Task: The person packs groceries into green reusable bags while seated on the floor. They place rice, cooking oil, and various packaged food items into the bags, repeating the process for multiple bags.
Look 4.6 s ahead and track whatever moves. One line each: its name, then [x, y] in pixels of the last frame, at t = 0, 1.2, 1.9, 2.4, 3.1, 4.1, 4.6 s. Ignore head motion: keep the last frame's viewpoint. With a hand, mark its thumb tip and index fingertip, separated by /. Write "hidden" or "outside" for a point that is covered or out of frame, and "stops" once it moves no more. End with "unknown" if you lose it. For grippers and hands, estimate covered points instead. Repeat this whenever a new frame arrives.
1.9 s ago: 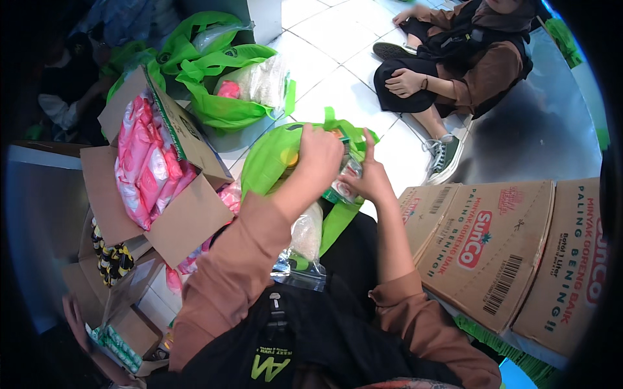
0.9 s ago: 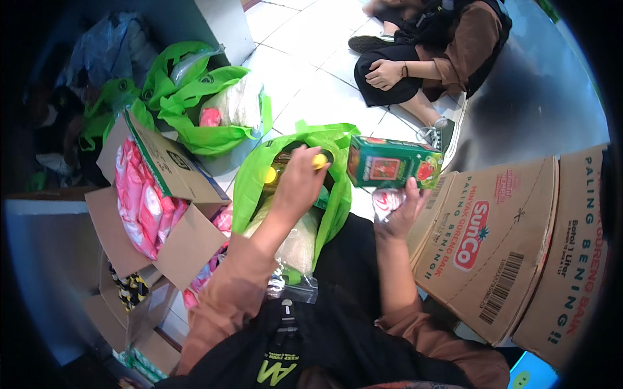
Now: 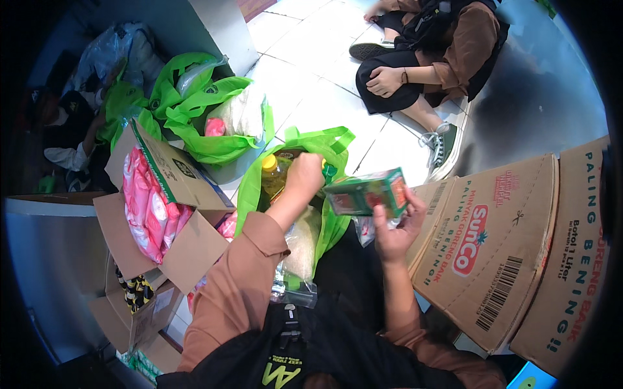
green reusable bag: [292, 190] [292, 190] [292, 190] [310, 212] [285, 201] [295, 198] [295, 198]
clear bag of rice: [300, 245] [283, 244] [267, 236] [266, 244] stops
green tea box: [367, 194] [319, 203] [311, 211] [308, 217] stops
dark sauce bottle with yellow cap: [321, 165] [219, 277] [193, 236] [249, 157] [313, 189] [302, 199] [302, 199]
left hand: [316, 171]/[318, 166] [266, 288]/[273, 274] [244, 263]/[252, 253] [273, 150]/[269, 142] [319, 196]/[310, 179] [213, 322]/[204, 341] [224, 307]/[220, 324]
right hand: [374, 208]/[408, 188] [328, 216]/[325, 188] [318, 216]/[313, 197] [336, 171]/[338, 169] [326, 191]/[326, 172] [329, 183]/[332, 169] [345, 181]/[349, 178]

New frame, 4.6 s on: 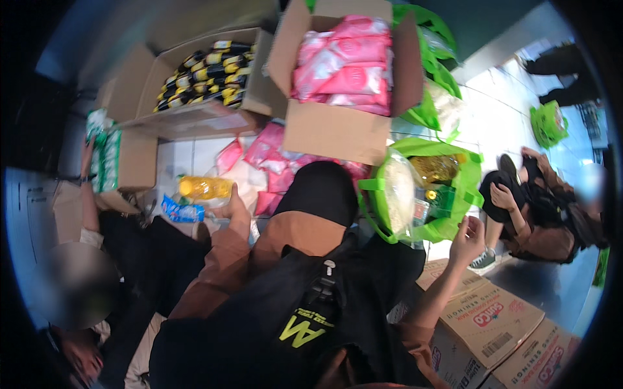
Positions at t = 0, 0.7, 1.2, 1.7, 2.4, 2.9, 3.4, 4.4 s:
green reusable bag: [423, 192] [423, 192] [423, 192] [423, 192] [423, 184] [463, 169] [544, 153] [544, 153]
clear bag of rice: [399, 194] [399, 194] [399, 194] [399, 194] [364, 192] [437, 196] [474, 200] [474, 200]
yellow cooking oil bottle: [436, 167] [436, 167] [436, 167] [436, 167] [427, 166] [461, 152] [482, 141] [482, 141]
green tea box: [421, 209] [421, 209] hidden hidden [401, 210] hidden hidden hidden
dark sauce bottle with yellow cap: [430, 195] [430, 195] hidden hidden [415, 193] [459, 179] [477, 168] [477, 168]
green and white sugar packet: [443, 200] [443, 200] [443, 200] [443, 200] [434, 199] [473, 175] [489, 160] [489, 160]
pink packet: hidden [394, 206] [411, 177] [404, 168] [397, 158] hidden hidden hidden
green reusable bag: [433, 102] [433, 102] [433, 102] [433, 102] [433, 102] [433, 102] [433, 102] [419, 140]
clear bag of rice: [446, 107] [446, 107] [446, 107] [446, 107] [446, 107] [446, 107] [446, 107] [448, 156]
pink packet: [422, 85] [422, 85] [422, 85] [422, 85] [422, 85] [422, 85] [422, 85] [420, 153]
left hand: [239, 186]/[215, 194] [389, 210]/[380, 179] [420, 149]/[417, 139] [431, 169]/[433, 157] [358, 205]/[343, 187] [441, 198]/[425, 193] [368, 231]/[373, 216] [429, 187]/[435, 180]
right hand: [467, 218]/[468, 219] [406, 246]/[450, 205] [413, 191]/[423, 184] [407, 165]/[407, 156] [468, 181]/[475, 180] [510, 215]/[510, 210] [420, 125]/[415, 126] [405, 182]/[410, 179]

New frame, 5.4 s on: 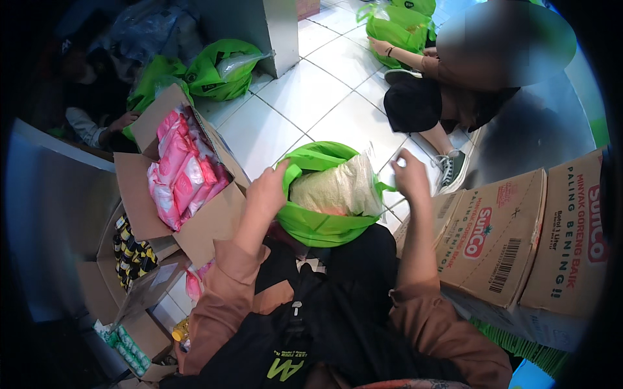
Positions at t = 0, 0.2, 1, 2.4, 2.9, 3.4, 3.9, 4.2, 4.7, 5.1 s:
green reusable bag: [326, 194] [326, 196] [305, 204] [326, 193] [325, 193] [324, 190] [312, 198] [311, 197] [253, 244] [253, 244]
clear bag of rice: [338, 190] [336, 190] [297, 195] [290, 181] stops
pink packet: [331, 211] [336, 213] [285, 219] [315, 225] [326, 220] [337, 215] [326, 225] [317, 232] stops
yellow cooking oil bottle: [182, 330] [182, 330] [182, 330] [182, 330] [182, 330] [182, 330] [182, 330] [190, 318] [214, 313] [336, 201]
left hand: [276, 191]/[286, 162] [281, 199]/[284, 165] [265, 156]/[282, 150] [269, 168]/[263, 171] [314, 205]/[300, 191] [316, 221]/[317, 206] [321, 237]/[322, 228] [197, 320]/[164, 317] [244, 325]/[196, 330] [330, 293]/[322, 263]
right hand: [397, 160]/[401, 162] [395, 169]/[401, 158] [295, 181]/[305, 191] [316, 235]/[319, 229] [311, 230]/[310, 225] [348, 217]/[341, 212] [334, 232]/[331, 224] [326, 214]/[328, 211] [252, 313]/[238, 290] [326, 210]/[344, 193]

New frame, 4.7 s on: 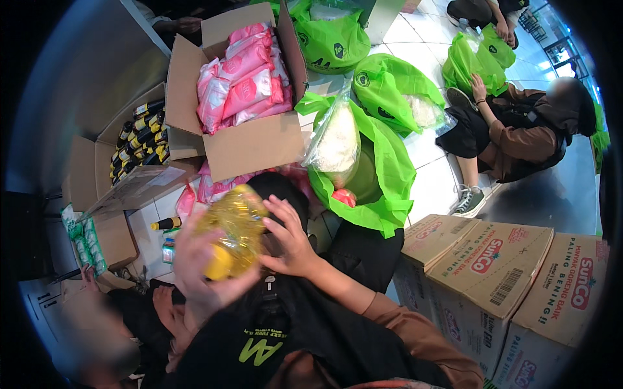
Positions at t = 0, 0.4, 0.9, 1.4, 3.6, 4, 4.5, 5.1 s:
green reusable bag: [365, 170] [365, 170] [336, 160] [358, 165] stops
yellow cooking oil bottle: [232, 231] [378, 173] [382, 148] [378, 149] stops
green tea box: [169, 253] [169, 253] [169, 253] [180, 256] [376, 177] stops
blue spouted pouch: [195, 249] [195, 249] [195, 249] [195, 249] [220, 243] [357, 207] [392, 161] [364, 159]
small white and red sachet: hidden hidden hidden hidden [195, 226] [311, 188] [375, 201] [367, 200]
left hand: [255, 258]/[211, 242] [349, 255]/[355, 222] [338, 226]/[338, 225] [190, 249]/[183, 256] [221, 264]/[219, 233] [308, 207]/[312, 193] [367, 198]/[360, 188] [366, 199]/[361, 193]
right hand: [258, 250]/[261, 218] [362, 179]/[382, 170] [367, 154]/[378, 147] [376, 158]/[404, 149] [266, 248]/[267, 216] [369, 195]/[358, 191] [406, 159]/[409, 152] [363, 163]/[367, 166]

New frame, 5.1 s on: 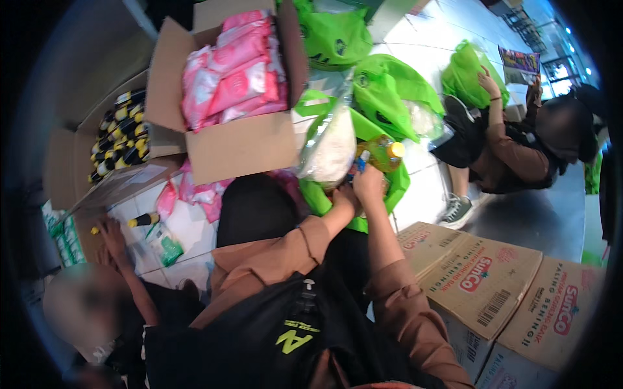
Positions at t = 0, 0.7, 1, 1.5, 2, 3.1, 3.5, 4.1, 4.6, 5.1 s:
green reusable bag: [352, 170] [352, 170] [344, 176] [355, 170] [357, 177] [357, 177] [357, 177] [383, 175] [398, 175] [414, 176]
small white and red sachet: [358, 208] [347, 206] [332, 200] hidden hidden hidden hidden hidden hidden hidden
green and white sugar packet: [165, 245] [165, 245] [165, 245] [162, 238] [197, 252] [420, 224] [348, 185] [483, 300] [479, 300] [479, 305]
dark sauce bottle with yellow cap: [144, 220] [144, 220] [144, 220] [144, 220] [144, 220] [171, 224] [304, 211] [386, 192] [392, 191] [394, 197]
left hand: [357, 206]/[352, 199] [331, 233]/[328, 215] [328, 240]/[326, 241] [171, 243]/[161, 238] [192, 263]/[195, 247] [171, 221]/[167, 215] [304, 218]/[306, 198] [390, 206]/[384, 187] [401, 196]/[401, 183] [390, 202]/[406, 191]
right hand: [359, 169]/[362, 172] [357, 206]/[357, 200] [342, 211]/[334, 197] [333, 202]/[340, 192] [342, 212]/[345, 203] [424, 247]/[411, 206] [370, 195]/[360, 175] [488, 276]/[491, 278] [485, 275]/[486, 277] [485, 280]/[485, 283]

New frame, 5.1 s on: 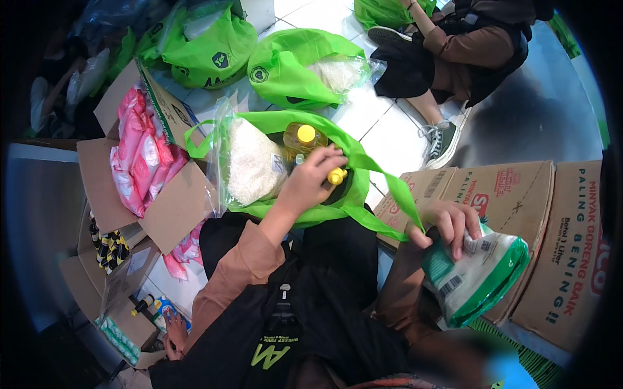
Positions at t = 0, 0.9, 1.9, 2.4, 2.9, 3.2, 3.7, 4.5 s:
green tea box: hidden [329, 146] [314, 172] [314, 172] [314, 172] [314, 172] hidden hidden
small white and red sachet: hidden hidden hidden [301, 202] [310, 216] [317, 227] [332, 252] [291, 177]
green and white sugar packet: [477, 275] [462, 273] [371, 214] [378, 209] [269, 209] [278, 203] [289, 200] hidden
left hand: [335, 183]/[343, 164] [341, 162]/[343, 155] [314, 201]/[315, 198] [311, 213]/[313, 205] [326, 192]/[328, 179] [335, 205]/[332, 188] [323, 262]/[337, 254] [279, 190]/[281, 178]
right hand: [477, 238]/[478, 241] [472, 240]/[464, 239] [394, 234]/[397, 202] [407, 240]/[407, 199] [304, 208]/[280, 194] [297, 197]/[281, 189] [302, 195]/[294, 192] [291, 200]/[289, 161]

